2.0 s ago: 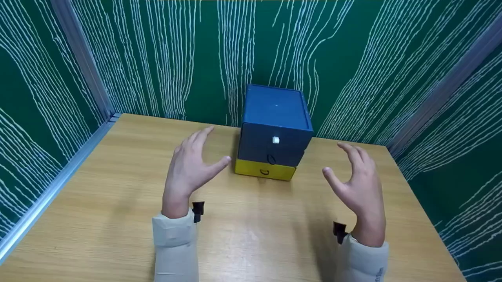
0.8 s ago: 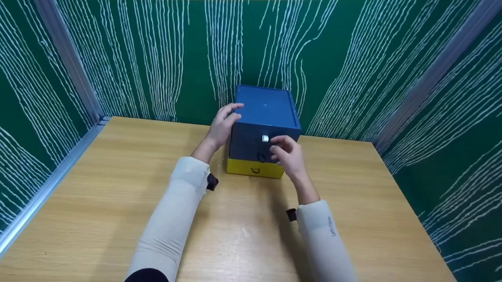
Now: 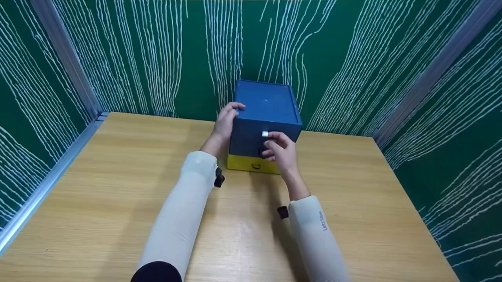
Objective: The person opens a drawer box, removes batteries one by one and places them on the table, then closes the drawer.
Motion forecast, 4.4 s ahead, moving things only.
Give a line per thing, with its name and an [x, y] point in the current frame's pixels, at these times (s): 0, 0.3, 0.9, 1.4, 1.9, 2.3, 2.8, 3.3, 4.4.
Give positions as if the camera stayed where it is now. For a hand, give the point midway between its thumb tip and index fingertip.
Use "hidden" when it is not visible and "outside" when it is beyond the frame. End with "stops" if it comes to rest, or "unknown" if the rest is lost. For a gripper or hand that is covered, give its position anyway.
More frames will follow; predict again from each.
blue drawer with white pull tab: [266, 131] [266, 131] [266, 135] [267, 139] [268, 142] [269, 146] [269, 149] [269, 151] [269, 155]
right hand: [277, 137] [276, 135] [277, 142] [278, 150] [279, 155] [280, 161] [281, 168] [281, 171] [281, 178]

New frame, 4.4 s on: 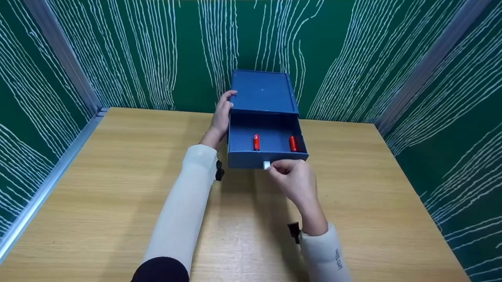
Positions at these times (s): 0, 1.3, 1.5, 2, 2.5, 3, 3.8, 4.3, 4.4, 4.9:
red battery: [256, 143] [256, 143] [256, 143] [256, 143] [248, 148] [249, 146] [247, 142] [252, 134] [252, 133] [262, 131]
right hand: [279, 166] [289, 138] [278, 133] [267, 139] [267, 143] [266, 145] [262, 142] [263, 136] [263, 135] [269, 131]

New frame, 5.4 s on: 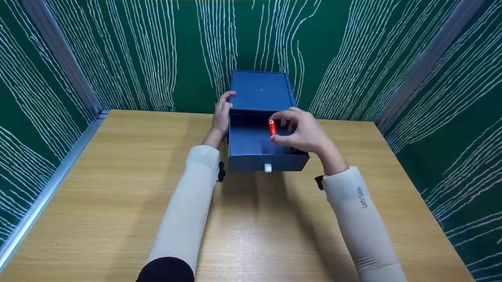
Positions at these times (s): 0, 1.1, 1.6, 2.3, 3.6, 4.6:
red battery: [272, 128] [302, 127] [309, 132] [310, 143] [310, 154] [309, 162]
right hand: [281, 128] [309, 128] [317, 132] [319, 143] [317, 153] [317, 159]

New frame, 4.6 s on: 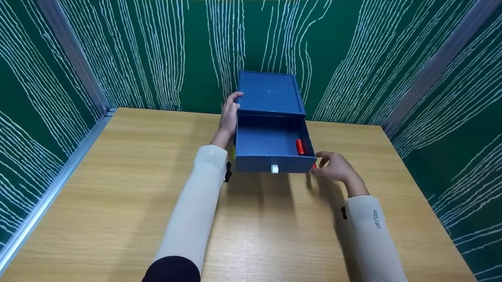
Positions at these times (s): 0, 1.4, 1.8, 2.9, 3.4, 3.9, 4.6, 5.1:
red battery: [315, 165] [309, 176] stops
right hand: [322, 162] [318, 174] [318, 176] [322, 167] [322, 155] [330, 133] [319, 128] [308, 137]

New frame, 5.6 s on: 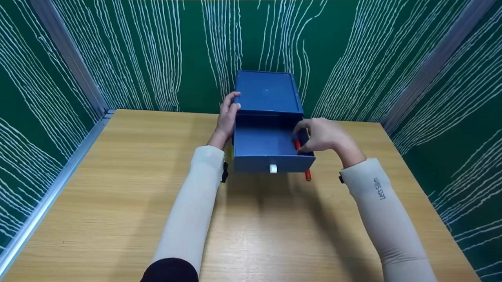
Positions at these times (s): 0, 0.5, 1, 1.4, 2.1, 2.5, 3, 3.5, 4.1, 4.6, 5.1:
red battery: [297, 146] [297, 146] [296, 146] [296, 146] [294, 142] [294, 140] [294, 137] [295, 136] [299, 131] [303, 130] [308, 127]
right hand: [306, 142] [306, 143] [307, 144] [308, 144] [302, 141] [303, 139] [303, 137] [303, 135] [307, 131] [312, 130] [316, 127]

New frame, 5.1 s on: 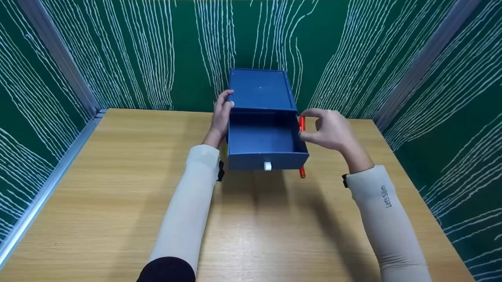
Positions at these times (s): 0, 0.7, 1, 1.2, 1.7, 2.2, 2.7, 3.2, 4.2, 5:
red battery: [302, 124] [308, 126] [309, 128] [309, 131] [307, 139] [306, 146] hidden hidden hidden [297, 170]
right hand: [310, 124] [314, 127] [315, 130] [316, 131] [313, 139] [312, 147] [310, 153] [307, 160] [304, 160] [306, 166]

